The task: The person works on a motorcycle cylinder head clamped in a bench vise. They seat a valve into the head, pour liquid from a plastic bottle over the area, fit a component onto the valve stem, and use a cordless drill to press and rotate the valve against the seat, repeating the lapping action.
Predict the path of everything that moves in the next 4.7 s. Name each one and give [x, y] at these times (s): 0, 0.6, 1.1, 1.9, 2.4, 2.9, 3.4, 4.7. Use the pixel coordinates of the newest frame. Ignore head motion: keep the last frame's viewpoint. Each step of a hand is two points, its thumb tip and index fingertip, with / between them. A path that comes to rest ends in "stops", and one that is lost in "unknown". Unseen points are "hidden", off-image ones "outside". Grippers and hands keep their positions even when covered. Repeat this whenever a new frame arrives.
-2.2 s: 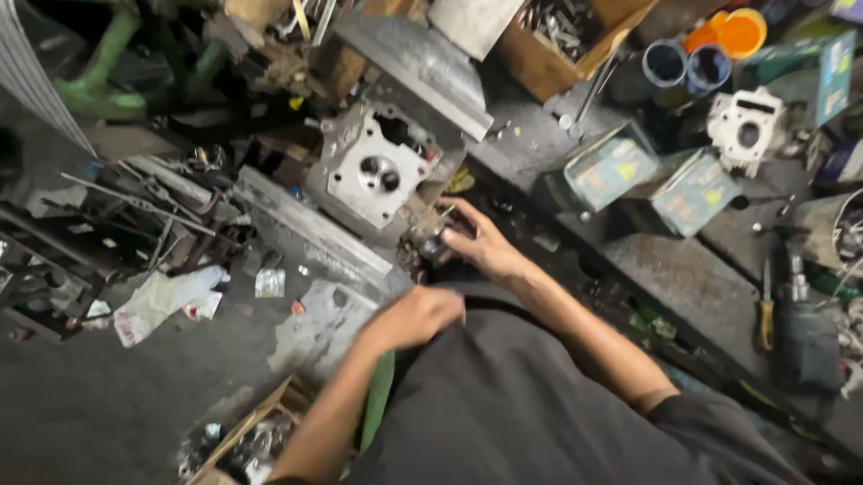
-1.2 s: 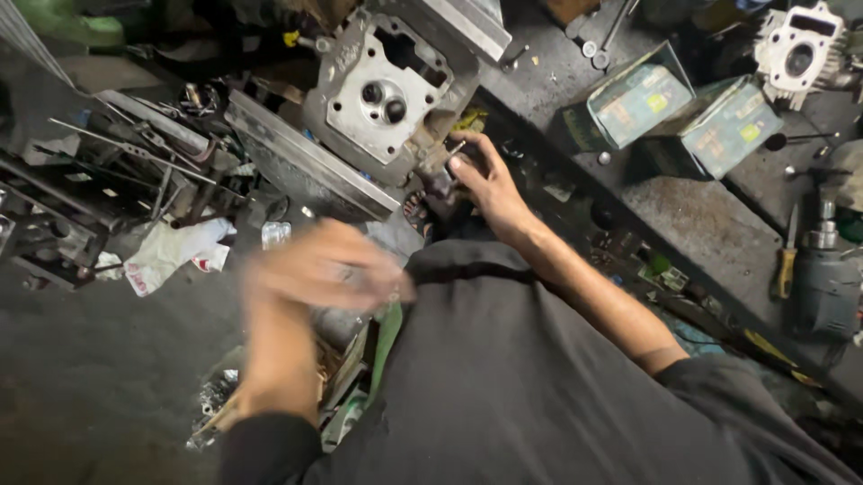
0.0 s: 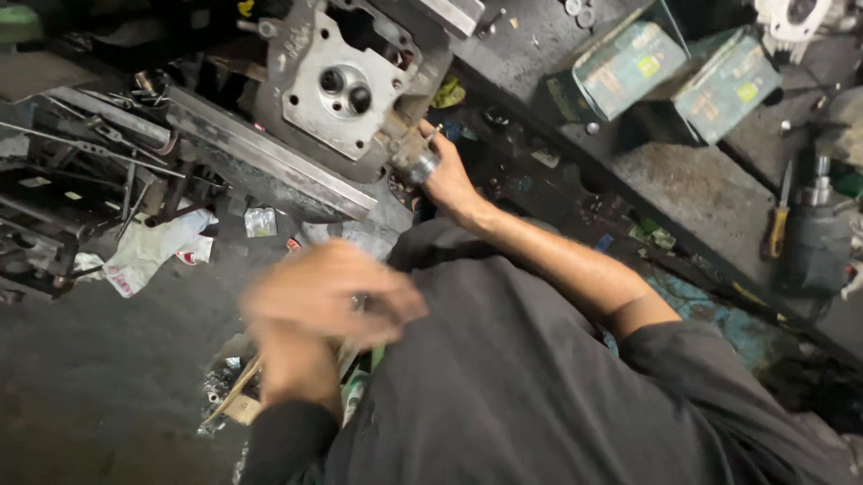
engine valve with dark round head: hidden hidden hidden hidden hidden hidden [767, 101] [714, 178]
left hand: [331, 287]/[340, 279] [421, 170]/[424, 176] [383, 195]/[379, 181] [371, 168]/[364, 157] [368, 173]/[357, 159] [463, 178]/[459, 145] [543, 194]/[549, 181] [732, 187]/[714, 152]
right hand: [403, 151]/[401, 134] [410, 156]/[416, 118] [406, 157]/[426, 126] [417, 157]/[436, 116] [475, 165]/[473, 147] [618, 157]/[641, 142] [748, 108]/[762, 107] [716, 189]/[727, 172]

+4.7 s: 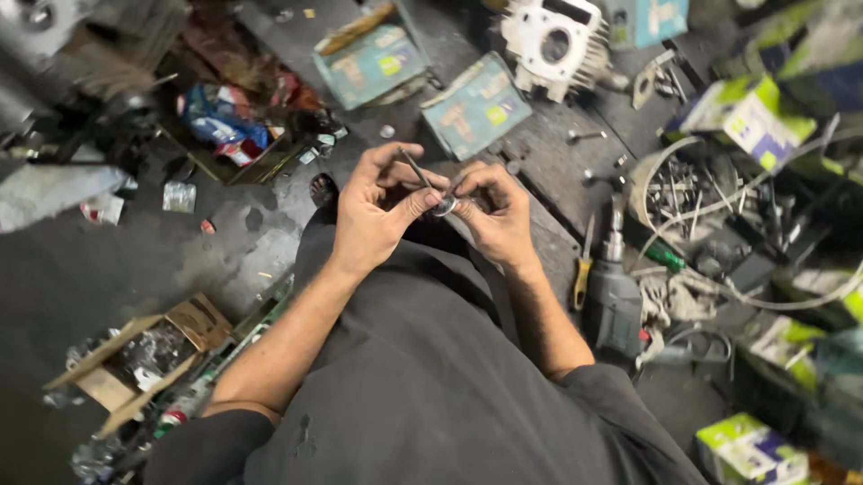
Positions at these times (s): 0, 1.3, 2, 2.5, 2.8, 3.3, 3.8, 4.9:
engine valve with dark round head: [431, 189] outside outside outside outside outside outside outside
left hand: [433, 196]/[413, 156] outside outside outside unknown
right hand: [447, 205]/[460, 190] [376, 254]/[390, 266] [261, 143]/[263, 129] [507, 2]/outside [507, 11]/outside outside [351, 42]/outside [246, 71]/outside

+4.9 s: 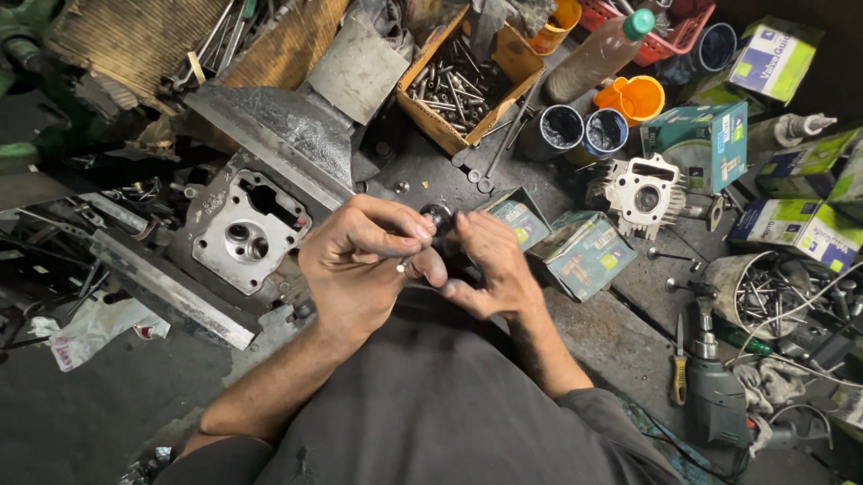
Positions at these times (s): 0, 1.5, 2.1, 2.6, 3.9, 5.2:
engine valve with dark round head: [433, 224] [453, 233] [398, 237] [311, 302] [273, 229] [251, 249]
left hand: [422, 244]/[402, 247] [431, 255]/[406, 249] [363, 279]/[329, 274] [303, 345]/[304, 348] [272, 297]/[254, 283] [163, 252]/[140, 247]
right hand: [443, 287]/[462, 207] [442, 283]/[437, 234] [420, 260]/[398, 257] [336, 307]/[360, 291] [291, 207]/[299, 173] [279, 275]/[242, 247]

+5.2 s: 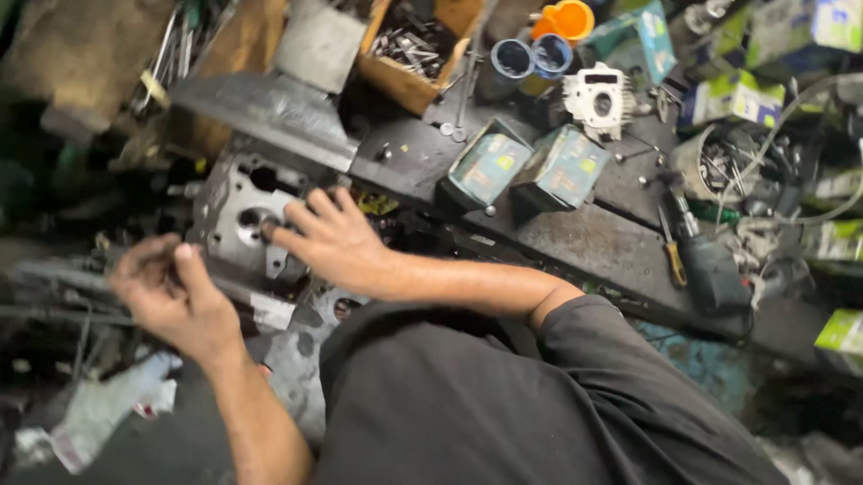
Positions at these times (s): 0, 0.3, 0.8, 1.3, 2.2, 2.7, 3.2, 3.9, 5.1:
engine valve with dark round head: [268, 226] [269, 228] [269, 228] [269, 228] [270, 222] [271, 220] [279, 218] [283, 218] [294, 220]
slim metal valve lapping rod: [465, 94] [465, 94] [468, 68] [487, 57] hidden hidden hidden hidden hidden
left hand: [184, 250]/[160, 251] [180, 252]/[157, 253] [199, 248]/[177, 246] [280, 250]/[251, 226] [286, 243]/[263, 221] [291, 244]/[267, 224] [324, 268]/[279, 226] [313, 277]/[286, 248] [375, 335]/[380, 322]
right hand: [301, 247]/[261, 224] [389, 192]/[374, 180] [452, 120]/[448, 117] [504, 71]/[511, 57] [335, 237]/[320, 230] [329, 231]/[319, 232] [320, 220]/[299, 224] [332, 237]/[322, 228] [349, 241]/[329, 233]

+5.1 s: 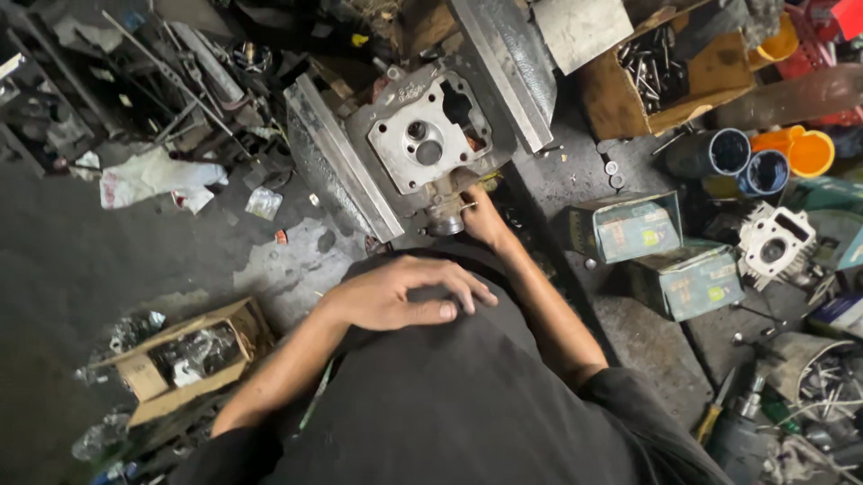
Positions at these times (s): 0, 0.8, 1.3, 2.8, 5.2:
plastic bottle with green cap: [796, 97] [796, 97] [796, 97] [621, 169] hidden
left hand: [450, 308]/[459, 300] [444, 202]/[446, 184] [454, 224]/[452, 206] [425, 202]/[408, 195] [395, 194]/[386, 176]
right hand: [451, 201]/[440, 182] [430, 154]/[429, 139] [431, 174]/[432, 155] [627, 142]/[672, 106] [674, 202]/[688, 178]

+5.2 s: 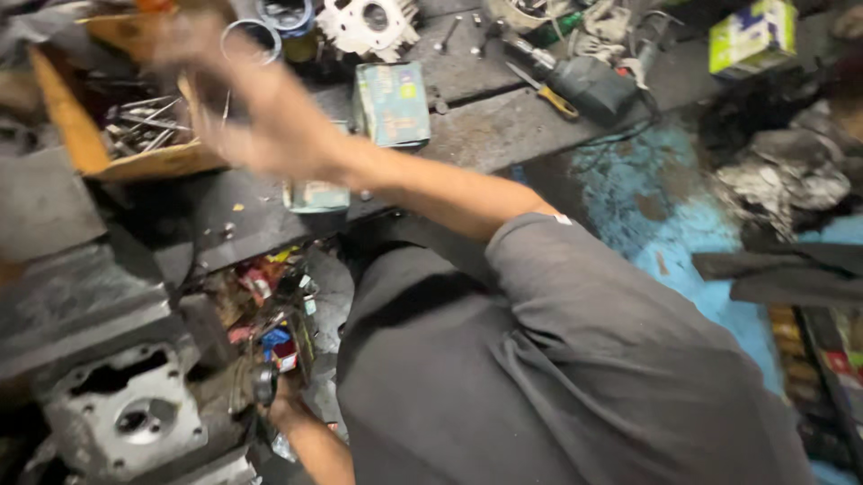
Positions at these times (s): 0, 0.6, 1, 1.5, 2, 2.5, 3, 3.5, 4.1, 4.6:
engine valve with dark round head: [159, 414] [159, 414] [159, 414] [172, 382] [183, 373] [183, 373] [186, 371] [189, 366] [180, 373] [199, 353]
left hand: [262, 354]/[242, 359] [252, 322]/[249, 299] [298, 332]/[286, 321] [311, 308]/[299, 302] [320, 301]/[309, 297] [336, 301]/[307, 293] [320, 297]/[300, 295] [321, 300]/[291, 295] [311, 293]/[290, 290] [319, 284]/[315, 277]
right hand: [232, 175]/[206, 157] [224, 330]/[228, 315] [220, 337]/[220, 328] [252, 321]/[239, 321] [275, 325]/[264, 331] [270, 318]/[262, 324] [280, 316]/[271, 321] [293, 318]/[286, 321] [277, 314]/[268, 317] [297, 303]/[289, 307]

